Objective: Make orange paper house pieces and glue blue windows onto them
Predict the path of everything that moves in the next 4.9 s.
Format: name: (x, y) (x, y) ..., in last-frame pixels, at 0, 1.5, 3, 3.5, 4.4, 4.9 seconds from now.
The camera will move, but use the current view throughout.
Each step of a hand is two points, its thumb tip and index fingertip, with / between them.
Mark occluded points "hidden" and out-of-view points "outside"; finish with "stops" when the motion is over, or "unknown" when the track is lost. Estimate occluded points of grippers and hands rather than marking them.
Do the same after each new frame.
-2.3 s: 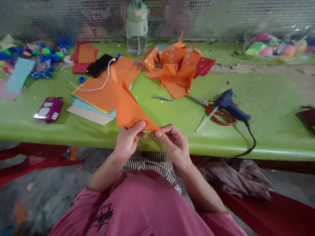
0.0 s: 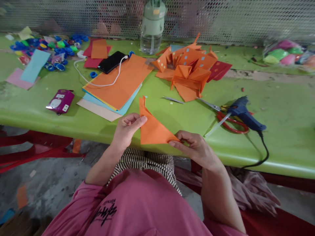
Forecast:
folded orange paper triangle: (153, 130) (155, 116) (162, 127) (163, 128) (162, 128) (161, 126)
left hand: (148, 116)/(143, 124) (138, 102)/(134, 104) (154, 123)/(156, 124) (155, 123)/(150, 132) (147, 113)/(146, 124) (143, 111)/(142, 121)
right hand: (168, 141)/(180, 148) (145, 125)/(147, 122) (177, 125)/(175, 131) (175, 126)/(175, 134) (177, 129)/(176, 135) (149, 133)/(151, 130)

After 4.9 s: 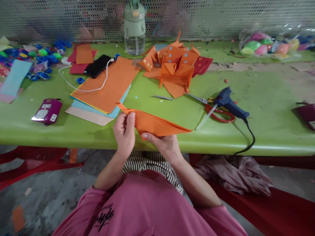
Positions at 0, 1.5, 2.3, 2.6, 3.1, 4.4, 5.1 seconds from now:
folded orange paper triangle: (152, 124) (144, 128) (149, 120) (150, 104) (151, 123) (144, 114) (144, 114)
blue hot glue gun: (227, 102) (227, 102) (227, 102) (227, 102) (227, 102) (237, 101) (244, 101)
left hand: (132, 112)/(133, 121) (137, 110)/(136, 118) (145, 112)/(139, 102) (142, 116)/(142, 115) (140, 126)/(150, 120) (141, 134)/(145, 126) (139, 140)/(142, 128)
right hand: (141, 133)/(143, 130) (146, 131)/(155, 139) (159, 121)/(157, 124) (163, 120)/(166, 104) (159, 131)/(156, 130) (246, 108)/(239, 101) (224, 116)/(218, 106)

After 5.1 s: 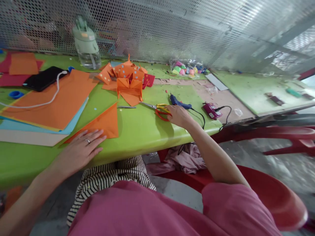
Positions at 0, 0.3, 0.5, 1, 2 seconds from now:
folded orange paper triangle: (105, 123) (105, 123) (105, 124) (111, 127) (114, 126)
red and yellow scissors: (160, 110) (160, 114) (159, 129) (142, 161) (132, 163)
left hand: (100, 149)/(104, 137) (100, 150)/(105, 138) (101, 147)/(106, 137) (110, 155)/(111, 138) (111, 149)/(114, 139)
right hand: (168, 115)/(163, 108) (166, 121)/(167, 118) (162, 134)/(161, 129) (146, 168)/(149, 167) (140, 173)/(145, 173)

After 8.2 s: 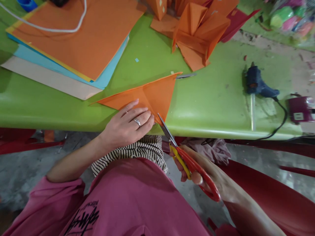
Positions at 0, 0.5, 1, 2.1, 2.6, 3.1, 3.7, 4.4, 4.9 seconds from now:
folded orange paper triangle: (149, 97) (150, 97) (150, 99) (151, 102) (151, 102) (151, 104) (163, 118) (174, 118) (170, 116)
red and yellow scissors: hidden (184, 156) (180, 151) (175, 143) (174, 139) (179, 147) (186, 156) (195, 172) (195, 171)
left hand: (148, 122)/(154, 119) (148, 122)/(154, 120) (150, 124)/(154, 121) (150, 126)/(156, 124) (150, 127)/(156, 125) (143, 92)/(137, 88) (154, 103)/(151, 98) (155, 109)/(151, 106) (154, 105)/(153, 101)

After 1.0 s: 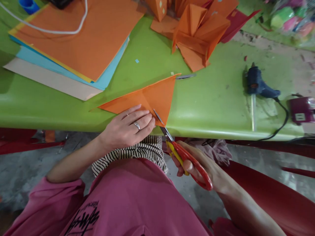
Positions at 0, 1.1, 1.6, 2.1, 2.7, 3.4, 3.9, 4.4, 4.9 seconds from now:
folded orange paper triangle: (150, 100) (151, 103) (151, 103) (152, 104) (163, 118) (174, 118) (170, 117) (173, 126) (173, 130)
red and yellow scissors: (180, 152) (175, 143) (173, 140) (180, 149) (189, 160) (198, 177) (198, 175) (193, 170) (192, 171)
left hand: (150, 124)/(154, 122) (150, 127)/(156, 125) (150, 128)/(156, 125) (143, 93)/(137, 89) (154, 104)/(151, 99) (154, 109)/(151, 106) (154, 106)/(153, 101) (156, 116)/(154, 111) (158, 120)/(156, 116)
right hand: (184, 164)/(180, 162) (173, 149)/(173, 153) (174, 143)/(168, 151) unknown

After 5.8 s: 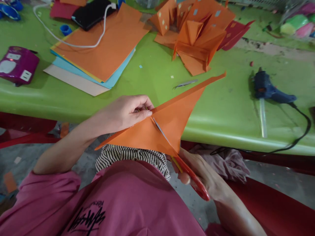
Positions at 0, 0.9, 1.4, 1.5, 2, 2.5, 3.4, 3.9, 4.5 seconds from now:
folded orange paper triangle: (162, 127) (163, 127) (162, 128) (162, 128) (138, 96) (142, 97) (146, 97) (144, 97) (142, 95)
red and yellow scissors: (185, 167) (185, 167) (184, 166) (185, 166) (209, 108) (213, 103) stops
left hand: (152, 113)/(151, 113) (152, 115)/(152, 115) (152, 115)/(152, 115) (151, 114)/(151, 114) (139, 79)/(141, 81) (145, 79)/(149, 78) (136, 102)/(142, 97) (138, 106)/(135, 104) (135, 104)/(136, 106)
right hand: (178, 173)/(181, 170) (176, 169)/(183, 170) (177, 169)/(183, 171) (177, 170)/(182, 169) (204, 113)/(212, 105) (155, 111)/(149, 97) (153, 109)/(149, 108) (156, 100)/(156, 103) (154, 106)/(153, 107)

